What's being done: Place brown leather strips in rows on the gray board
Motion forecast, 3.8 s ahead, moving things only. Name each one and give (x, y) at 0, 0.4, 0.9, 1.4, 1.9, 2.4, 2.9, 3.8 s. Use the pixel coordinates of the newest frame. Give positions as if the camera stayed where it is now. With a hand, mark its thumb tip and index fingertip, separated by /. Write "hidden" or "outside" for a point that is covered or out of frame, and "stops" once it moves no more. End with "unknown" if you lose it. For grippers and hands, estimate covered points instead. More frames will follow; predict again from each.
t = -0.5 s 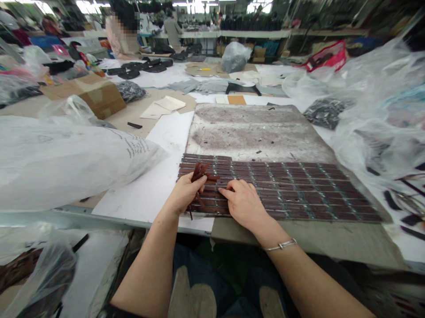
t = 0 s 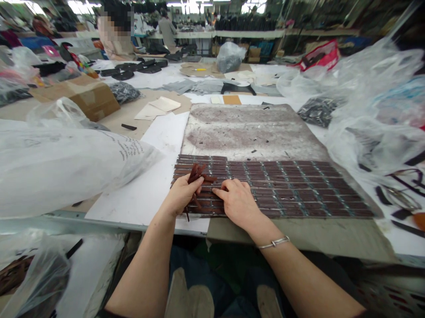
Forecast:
bundle of brown leather strips: (195, 177) (193, 176) (196, 176) (204, 178) (187, 172) (187, 173) stops
single brown leather strip: (209, 179) (207, 178) (210, 180) (216, 183) (223, 181) (217, 182) stops
left hand: (205, 178)/(198, 188) (203, 177)/(195, 188) (206, 178)/(200, 189) (213, 182)/(207, 191) (196, 174)/(191, 184) (197, 175)/(190, 186) stops
right hand: (222, 195)/(213, 192) (247, 180)/(233, 176) (234, 191)/(222, 192) (222, 184)/(219, 185) (233, 177)/(232, 183) (227, 181)/(226, 186) (229, 181)/(229, 186) (232, 180)/(232, 174)

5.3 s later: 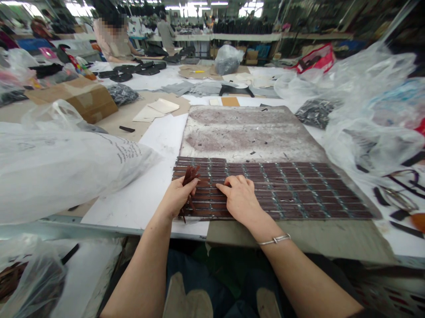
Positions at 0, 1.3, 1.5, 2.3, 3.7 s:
bundle of brown leather strips: (189, 177) (196, 173) (193, 172) (195, 174) (220, 179)
left hand: (200, 179)/(193, 191) (207, 176)/(201, 185) (203, 176)/(197, 186) (204, 177)/(198, 189) (230, 185)/(221, 195)
right hand: (227, 192)/(216, 186) (235, 187)/(221, 177) (248, 181)/(235, 176) (238, 190)/(226, 189) (231, 189)/(230, 193)

